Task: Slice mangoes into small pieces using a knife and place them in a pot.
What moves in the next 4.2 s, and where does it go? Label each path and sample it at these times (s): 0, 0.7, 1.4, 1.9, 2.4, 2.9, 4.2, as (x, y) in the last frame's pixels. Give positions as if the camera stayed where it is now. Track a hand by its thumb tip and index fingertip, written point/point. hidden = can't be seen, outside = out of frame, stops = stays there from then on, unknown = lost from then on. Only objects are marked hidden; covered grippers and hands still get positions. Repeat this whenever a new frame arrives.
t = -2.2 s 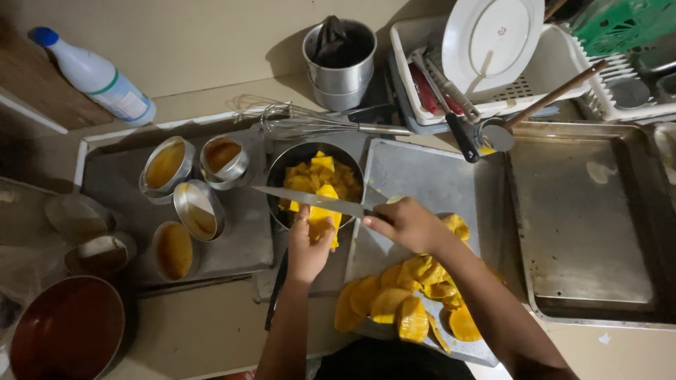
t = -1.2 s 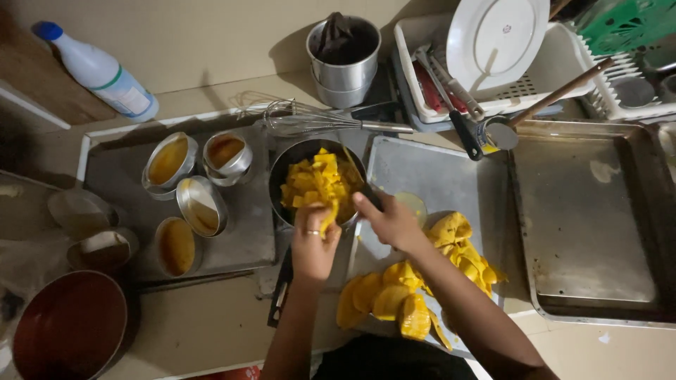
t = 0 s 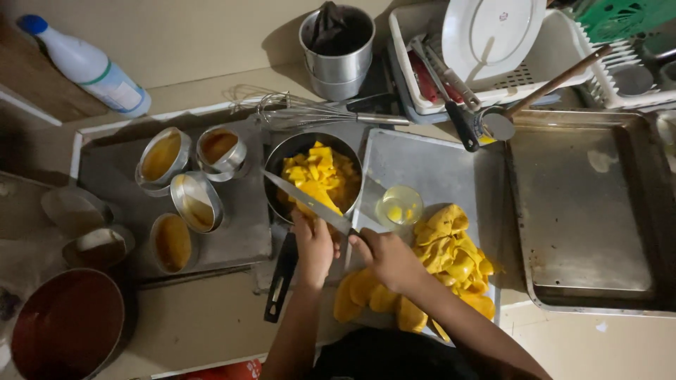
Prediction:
large kitchen knife with black handle: (317, 207) (311, 208) (336, 162) (305, 176) (301, 183) (287, 187) (543, 259)
small peeled mango piece: (317, 201) (333, 212) (331, 217) (333, 225) (330, 223) (323, 229) hidden
left hand: (320, 210)/(318, 204) (336, 231)/(333, 225) (332, 232)/(315, 210) (331, 239)/(315, 218) (330, 243)/(313, 216) (328, 241)/(314, 228) (450, 244)/(445, 214)
right hand: (351, 239)/(362, 246) (345, 234)/(365, 229) (330, 190)/(342, 188) (328, 200)/(330, 188) (331, 204)/(334, 193) (333, 213)/(336, 196) (555, 307)/(546, 286)

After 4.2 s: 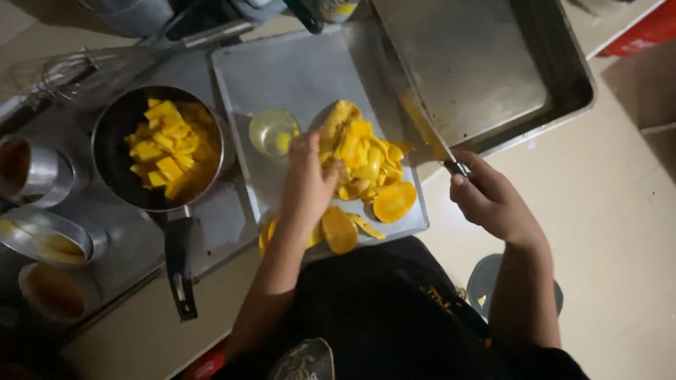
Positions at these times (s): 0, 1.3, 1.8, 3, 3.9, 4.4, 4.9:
large kitchen knife with black handle: (431, 133) (356, 129) (384, 95) (384, 115) (385, 115) (420, 114) (428, 122)
large oval mango slice: hidden (323, 191) (337, 188) (321, 175) (347, 198) (336, 184) (323, 187)
left hand: (339, 159)/(318, 129) (342, 209)/(309, 173) (359, 212)/(328, 170) (317, 176)/(325, 165) (346, 199)/(347, 187) (334, 181)/(332, 173) (313, 185)/(309, 181)
right hand: (452, 181)/(442, 159) (357, 193)/(360, 179) (363, 182)/(367, 171) (359, 192)/(361, 188) (367, 179)/(365, 178) (385, 171)/(380, 168) (386, 184)/(380, 187)

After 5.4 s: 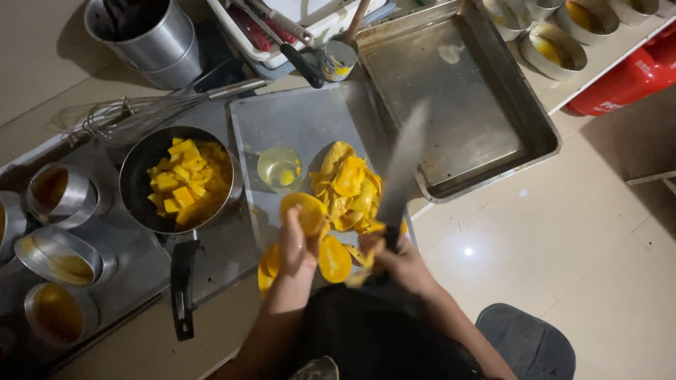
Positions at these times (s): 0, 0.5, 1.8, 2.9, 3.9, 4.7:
large kitchen knife with black handle: (402, 177) (376, 159) (366, 180) (398, 156) (423, 161) (408, 142)
large oval mango slice: (302, 214) (331, 219) (353, 230) (366, 214) (382, 208) (374, 193)
left hand: (296, 207)/(304, 202) (329, 222)/(325, 210) (334, 211)/(332, 212) (343, 207)/(333, 188) (324, 226)/(323, 223) (360, 198)/(353, 181)
right hand: (368, 247)/(364, 250) (359, 192)/(369, 182) (354, 217)/(346, 216) (368, 210)/(361, 202) (387, 200)/(377, 194) (378, 186)/(368, 183)

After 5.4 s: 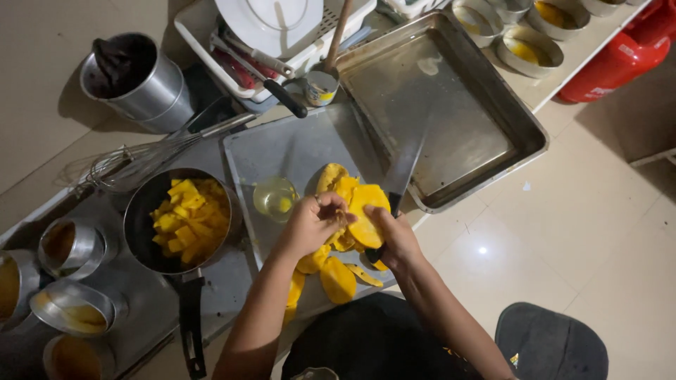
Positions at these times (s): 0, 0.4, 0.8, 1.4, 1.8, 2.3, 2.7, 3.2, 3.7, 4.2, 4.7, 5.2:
large kitchen knife with black handle: (405, 167) (416, 174) (445, 155) (440, 150) (428, 156) (421, 164) (416, 166) (435, 154) (431, 168) (435, 166) (449, 149) (416, 162)
large oval mango slice: (369, 215) (373, 209) (383, 187) (370, 185) (370, 184) (366, 188) (361, 188) (375, 175) (369, 187) (375, 184) (390, 173) (358, 192)
left hand: (349, 216)/(346, 213) (354, 232)/(348, 232) (361, 234)/(351, 221) (357, 233)/(350, 228) (351, 212)/(338, 191) (355, 216)/(342, 202) (344, 212)/(336, 206) (366, 236)/(352, 230) (356, 215)/(340, 203) (365, 215)/(353, 209) (345, 220)/(324, 226) (318, 196)/(325, 200)
right hand: (369, 209)/(359, 208) (377, 201)/(367, 202) (390, 179)/(384, 177) (376, 177)/(377, 175) (378, 177)/(374, 176) (373, 181)/(365, 180) (369, 179)/(361, 179) (383, 167)/(378, 166) (378, 181)/(373, 179) (384, 178)/(380, 175) (402, 166)/(401, 162) (369, 195)/(366, 193)

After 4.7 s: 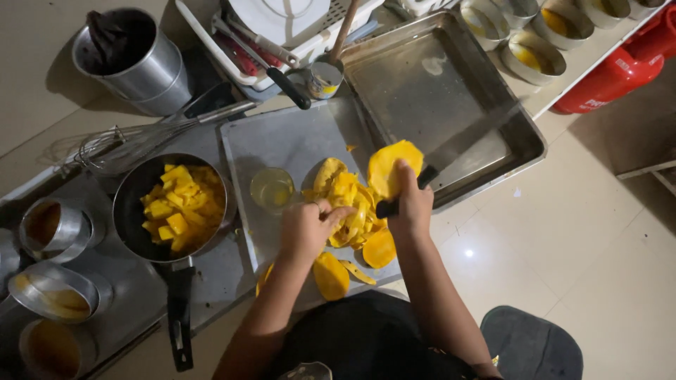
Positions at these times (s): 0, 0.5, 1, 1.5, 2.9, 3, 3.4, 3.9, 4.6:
large kitchen knife with black handle: (454, 148) (421, 159) (413, 154) (257, 218) (148, 244) (172, 232) (192, 232) (175, 213) (183, 214)
large oval mango slice: (394, 169) (361, 187) (314, 193) (227, 217) (200, 250) (185, 245) (182, 255) (196, 254) (203, 246)
left hand: (346, 214)/(324, 220) (320, 189)/(326, 194) (310, 200)/(311, 188) (217, 220)/(214, 211) (199, 245)/(187, 235) (181, 246)/(187, 242) (174, 257)/(175, 250) (188, 256)/(191, 253) (178, 246)/(203, 244)
right hand: (407, 162)/(405, 159) (372, 190)/(368, 188) (357, 207)/(354, 193) (307, 234)/(321, 232) (193, 241)/(224, 226) (210, 237)/(236, 219) (226, 233)/(256, 216) (220, 208)/(245, 210) (209, 235)/(231, 236)

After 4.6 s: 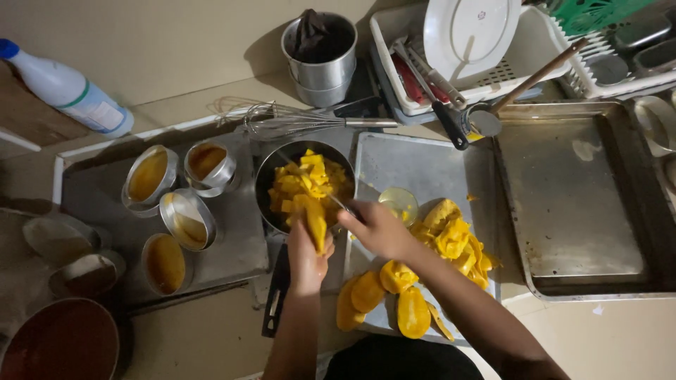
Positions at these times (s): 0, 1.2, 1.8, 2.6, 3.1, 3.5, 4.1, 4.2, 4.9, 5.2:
large kitchen knife with black handle: (322, 190) (316, 226) (294, 199) (319, 210) (319, 195) (328, 164) (362, 162) (356, 161) (314, 210) (300, 192)
large oval mango slice: (314, 222) (300, 218) (326, 220) (308, 213) (307, 215) (327, 218) (319, 213) (318, 214) (313, 225) (311, 221)
left hand: (296, 212)/(314, 220) (290, 218)/(300, 224) (304, 208)/(314, 200) (305, 214)/(298, 198) (310, 222)/(293, 201) (337, 231)/(322, 221) (321, 217)/(317, 211) (316, 216)/(309, 208) (312, 221)/(310, 213) (307, 220)/(308, 212)
right hand: (338, 218)/(348, 225) (349, 239)/(369, 224) (332, 221)/(351, 220) (356, 227)/(374, 230) (339, 205)/(344, 214) (338, 215)/(351, 203) (335, 212)/(335, 219) (334, 216)/(335, 223) (349, 218)/(367, 219) (336, 200)/(350, 210)

